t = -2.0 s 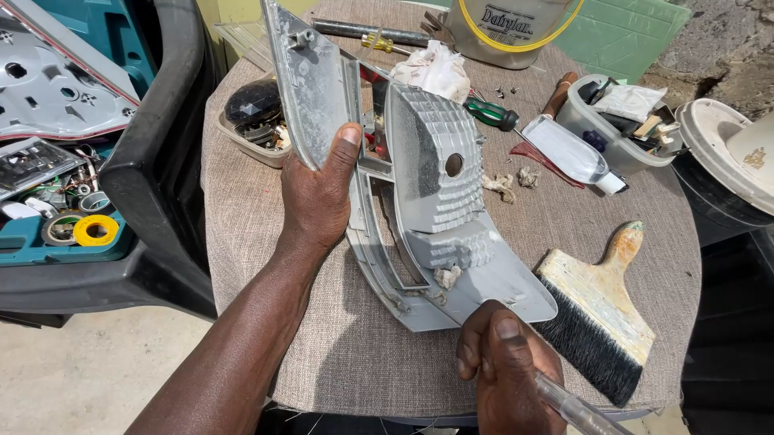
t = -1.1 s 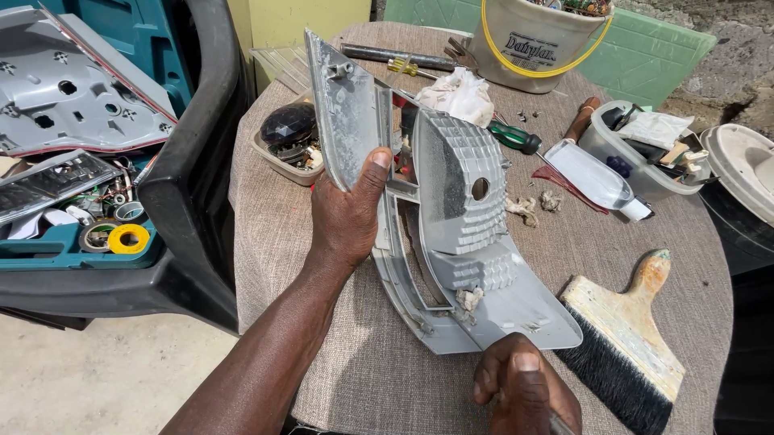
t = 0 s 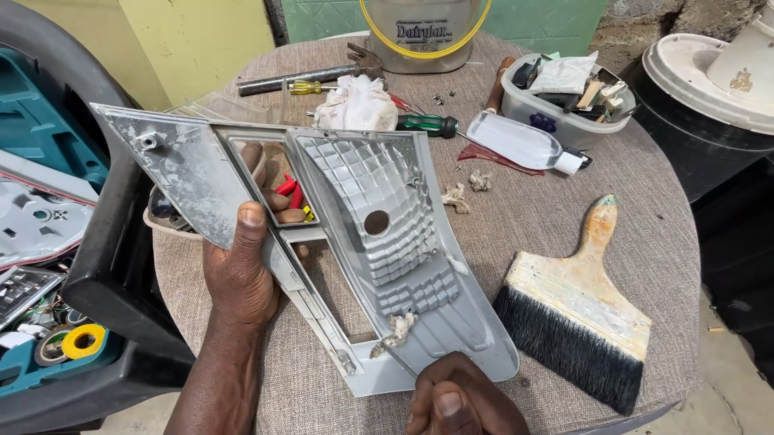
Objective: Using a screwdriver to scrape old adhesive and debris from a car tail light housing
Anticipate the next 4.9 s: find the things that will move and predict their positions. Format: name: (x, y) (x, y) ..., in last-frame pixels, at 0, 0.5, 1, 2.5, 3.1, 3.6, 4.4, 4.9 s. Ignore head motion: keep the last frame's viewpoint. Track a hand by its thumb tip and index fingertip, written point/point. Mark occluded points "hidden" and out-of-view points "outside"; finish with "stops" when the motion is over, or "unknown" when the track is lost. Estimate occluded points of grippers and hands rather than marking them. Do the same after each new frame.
clear-handled screwdriver: (431, 393) (441, 401) (453, 429) (438, 423) (374, 432) (404, 422) (465, 396) (432, 403)
small crumpled tissue wad: (400, 325) (404, 332) (401, 330) (389, 333) (389, 330) (386, 334) stops
left hand: (255, 209)/(248, 157) (267, 205)/(286, 202) (265, 204)/(280, 201) (260, 210)/(268, 195) (260, 206)/(273, 193) (262, 209)/(277, 197) (259, 209)/(270, 194) (257, 208)/(269, 193)
right hand: (443, 387)/(416, 418) (452, 395)/(427, 430) (435, 389)/outside (428, 384)/outside (360, 420)/outside (382, 375)/(372, 432) (436, 369)/(426, 351) (400, 376)/(388, 372)

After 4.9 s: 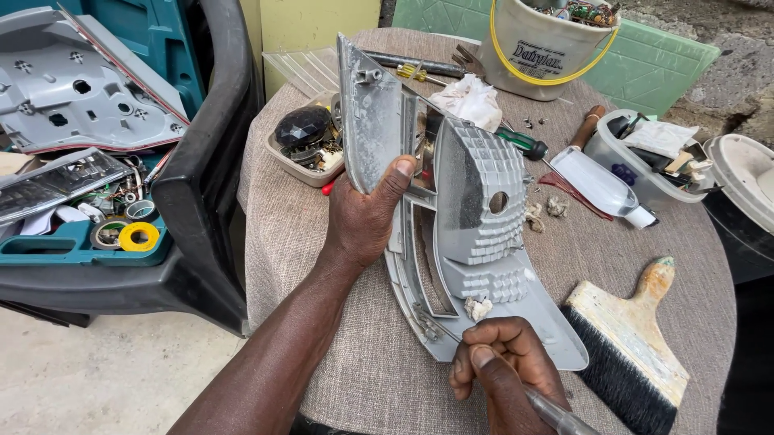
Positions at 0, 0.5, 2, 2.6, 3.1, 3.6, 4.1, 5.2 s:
clear-handled screwdriver: (508, 379) (509, 381) (462, 368) (461, 345) (461, 346) (461, 334) (478, 347) (493, 328)
right hand: (480, 348)/(467, 342) (485, 353)/(471, 347) (453, 370)/(429, 375) (441, 343)/(423, 339) (438, 337)/(422, 345) (438, 330)/(426, 331) (458, 339)/(438, 346) (450, 298)/(436, 298)

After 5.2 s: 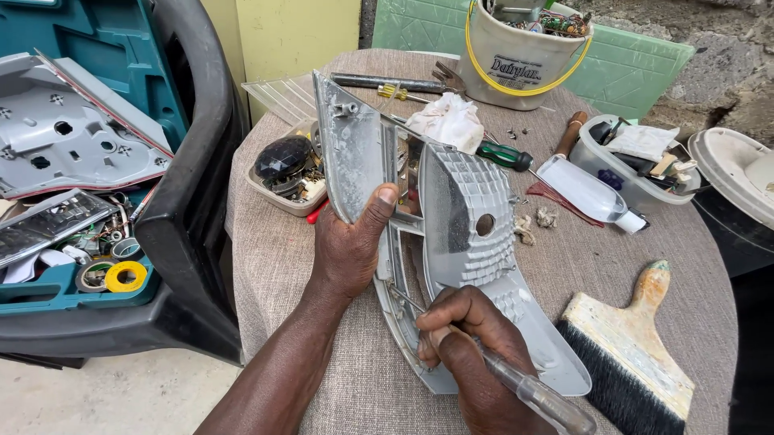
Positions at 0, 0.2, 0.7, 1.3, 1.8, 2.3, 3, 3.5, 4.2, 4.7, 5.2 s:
gray tail light housing: (438, 242) (436, 242) (436, 242) (446, 249) (441, 248) (440, 248) (440, 247) (438, 246) (447, 258) stops
clear-handled screwdriver: (484, 356) (498, 353) (507, 390) (518, 404) (513, 412) (497, 392) (497, 407) (476, 397) (486, 408) (481, 411) (493, 400)
left hand: (389, 190)/(389, 181) (389, 192)/(391, 185) (392, 193)/(388, 179) (398, 201)/(398, 191) (397, 200)/(393, 188) (396, 201)/(394, 186) (397, 200)/(395, 190) (394, 199)/(395, 189) (398, 207)/(410, 196) stops
right hand: (437, 326)/(423, 328) (457, 324)/(445, 323) (479, 372)/(460, 374) (517, 400)/(499, 385) (508, 402)/(492, 390) (486, 386)/(472, 378) (490, 407)/(478, 401) (467, 387)/(444, 390) (462, 387)/(442, 389) (464, 400)/(441, 404) (456, 368)/(443, 367)

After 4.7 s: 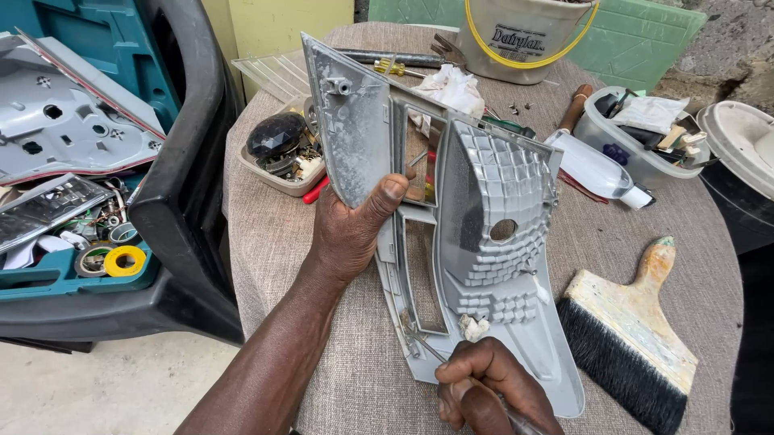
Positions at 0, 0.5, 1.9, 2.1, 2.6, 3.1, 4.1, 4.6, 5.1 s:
clear-handled screwdriver: (481, 390) (493, 379) (484, 392) (464, 380) (450, 376) (443, 363) (500, 359) (493, 357) (504, 363)
left hand: (400, 183)/(405, 172) (401, 187)/(405, 177) (402, 185)/(399, 169) (401, 184)/(398, 167) (402, 185)/(399, 169) (404, 185)/(403, 172) (406, 184)/(403, 167) (397, 284)/(378, 272) (404, 303)/(402, 289)
right hand: (464, 379)/(440, 384) (455, 348)/(442, 347) (469, 382)/(448, 384) (441, 377)/(426, 369) (427, 364)/(413, 366) (411, 348)/(400, 344) (469, 331)/(455, 322) (460, 335)/(445, 328) (471, 328)/(451, 317)

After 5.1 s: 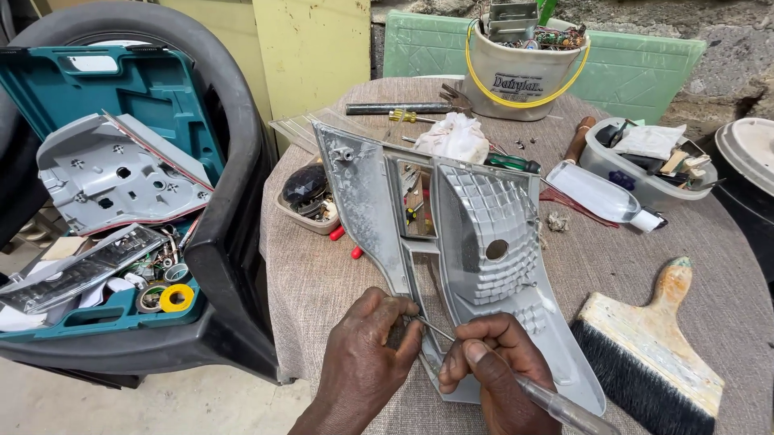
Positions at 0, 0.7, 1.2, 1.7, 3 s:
clear-handled screwdriver: (508, 375) (488, 364) (497, 365) (499, 376) (479, 375)
left hand: (417, 322)/(414, 309) (405, 303)/(405, 300) (393, 258)/(394, 242) (384, 240)/(386, 218) (339, 168)/(380, 159)
right hand: (475, 342)/(459, 334) (462, 353)/(446, 346) (470, 342)/(449, 340) (475, 350)/(445, 345) (447, 405)/(460, 367)

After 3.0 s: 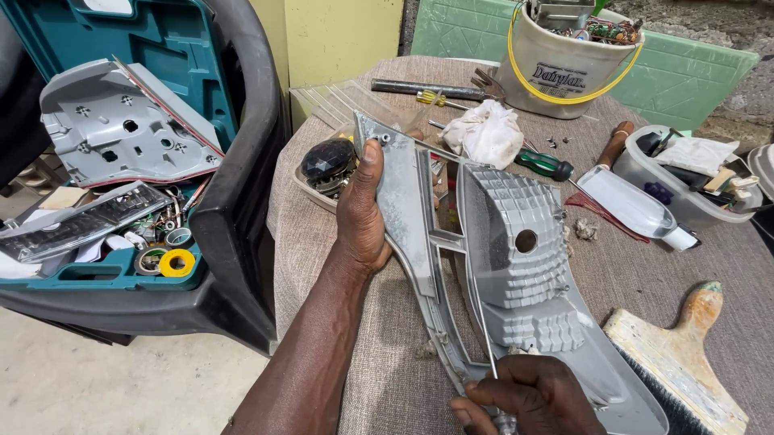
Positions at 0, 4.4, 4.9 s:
clear-handled screwdriver: (496, 384) outside outside
left hand: (371, 145)/(414, 140) (379, 156)/(407, 142) (382, 157)/(410, 136)
right hand: (458, 411)/(476, 374) (612, 427)/outside outside

